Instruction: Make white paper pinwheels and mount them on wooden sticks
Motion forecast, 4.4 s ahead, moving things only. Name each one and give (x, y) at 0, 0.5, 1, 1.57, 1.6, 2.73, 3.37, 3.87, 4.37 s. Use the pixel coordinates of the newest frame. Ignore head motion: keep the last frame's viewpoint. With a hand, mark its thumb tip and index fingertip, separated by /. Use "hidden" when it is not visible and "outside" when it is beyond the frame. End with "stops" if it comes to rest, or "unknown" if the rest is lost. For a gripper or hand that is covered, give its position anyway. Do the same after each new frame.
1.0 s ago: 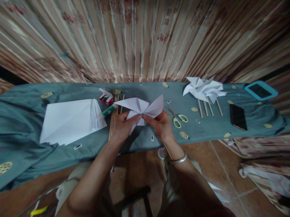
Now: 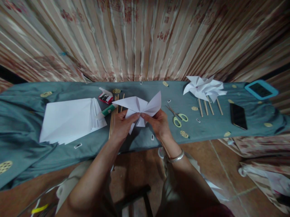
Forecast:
white paper pinwheel: (140, 110) (140, 111) (143, 110) (156, 105) (157, 105) (164, 107) (161, 109) (159, 132) (166, 129)
wooden stick: (122, 107) (122, 107) (122, 107) (122, 102) (122, 102) (135, 115) (144, 118) (145, 125) (152, 125)
left hand: (141, 114)/(138, 113) (140, 115)/(138, 113) (132, 108)/(137, 112) (122, 114)/(124, 109) (122, 114)/(124, 108) (139, 117)/(140, 113) (145, 123)/(146, 124) (141, 131)/(145, 132) (143, 134)/(144, 135)
right hand: (141, 114)/(144, 108) (140, 114)/(144, 108) (143, 114)/(146, 108) (157, 109)/(162, 112) (157, 109)/(162, 113) (164, 109)/(165, 107) (161, 112)/(161, 110) (166, 134)/(160, 118) (170, 135)/(173, 116)

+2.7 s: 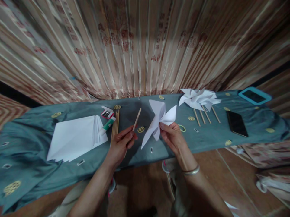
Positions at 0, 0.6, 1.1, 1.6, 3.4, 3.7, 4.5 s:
white paper pinwheel: (159, 121) (156, 123) (151, 147) (157, 144) (154, 150) stops
wooden stick: (133, 130) (142, 132) (142, 139) (149, 139) hidden hidden (147, 143)
left hand: (136, 132)/(138, 127) (143, 137)/(145, 138) (139, 145)/(143, 146) (141, 148)/(142, 149) unknown
right hand: (159, 124)/(160, 121) (155, 126)/(156, 124) (159, 148)/(150, 135) (163, 149)/(159, 134) (159, 149)/(154, 139) stops

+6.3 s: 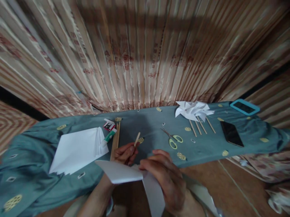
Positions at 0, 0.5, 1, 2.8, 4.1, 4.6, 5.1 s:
white paper pinwheel: (140, 175) (128, 150) (123, 147) (143, 145) (137, 157) (135, 159) (132, 159)
wooden stick: (135, 146) (130, 122) (127, 131) (143, 137) (129, 192) (129, 204) (129, 205)
left hand: (136, 148)/(137, 146) (129, 128)/(134, 126) (128, 136)/(128, 138) (141, 143)/(138, 145) (141, 168)/(139, 165) (136, 178)/(135, 191) (133, 182)/(135, 183)
right hand: (151, 172)/(142, 163) (136, 150)/(126, 143) (132, 146)/(124, 137) (149, 148)/(146, 137) (136, 159)/(137, 156) (133, 160)/(135, 158) (135, 160)/(137, 157)

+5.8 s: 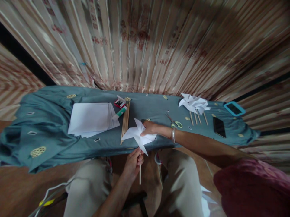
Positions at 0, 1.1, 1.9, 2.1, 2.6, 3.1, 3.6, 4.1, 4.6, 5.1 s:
white paper pinwheel: (140, 135) (139, 134) (140, 135) (140, 135) (140, 135) (144, 127) (154, 110) (157, 109) (158, 109) (159, 109)
wooden stick: (140, 163) (140, 163) (140, 164) (140, 164) (140, 163) (141, 155) (146, 131) (147, 128) stops
left hand: (145, 148)/(141, 151) (145, 149)/(141, 152) (144, 149)/(143, 153) (143, 149)/(143, 154) (144, 148)/(143, 152) (147, 141)/(146, 147) (151, 125)/(150, 126) (152, 123)/(151, 122) (153, 124)/(151, 122) (155, 124)/(152, 122)
right hand: (142, 136)/(143, 133) (141, 136)/(143, 135) (142, 136)/(143, 134) (142, 137)/(143, 134) (142, 136)/(144, 134) (144, 129)/(144, 127) (155, 113)/(154, 110) (158, 111)/(157, 108) (160, 111)/(158, 110) (161, 111)/(159, 109)

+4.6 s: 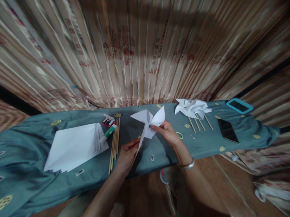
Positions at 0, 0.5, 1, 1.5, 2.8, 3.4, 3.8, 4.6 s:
white paper pinwheel: (148, 124) (149, 125) (155, 119) (156, 117) (150, 111) (152, 113) stops
wooden stick: (138, 149) (140, 149) (144, 142) (143, 140) (139, 134) stops
left hand: (145, 144)/(143, 140) (145, 145)/(144, 141) (147, 146)/(145, 142) (145, 144)/(142, 141) (141, 141)/(137, 137) (142, 142)/(139, 139) stops
right hand: (149, 127)/(149, 125) (149, 128)/(149, 125) (156, 121)/(156, 119) (158, 121)/(156, 119) (172, 118)/(168, 118) (167, 126)/(158, 117) (153, 132)/(145, 131) (166, 126)/(163, 115)

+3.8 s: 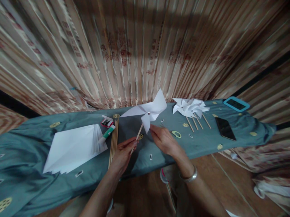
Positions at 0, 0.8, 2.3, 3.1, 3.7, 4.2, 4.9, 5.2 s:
white paper pinwheel: (149, 113) (150, 114) (150, 113) (145, 105) (163, 95) (182, 101) (180, 106) (179, 106)
wooden stick: (139, 133) (140, 134) (141, 133) (143, 129) (159, 119) (184, 118) stops
left hand: (140, 141)/(137, 138) (140, 142)/(137, 139) (142, 142)/(138, 138) (143, 135)/(142, 132) (144, 134)/(142, 131) (144, 136)/(142, 132) (143, 137)/(141, 133) (142, 137)/(141, 134)
right hand: (151, 131)/(143, 131) (164, 125)/(161, 115) (151, 136)/(150, 125) (140, 144)/(138, 143) (155, 130)/(156, 132) (183, 125)/(183, 127) (184, 127)/(188, 130) (183, 127)/(189, 130)

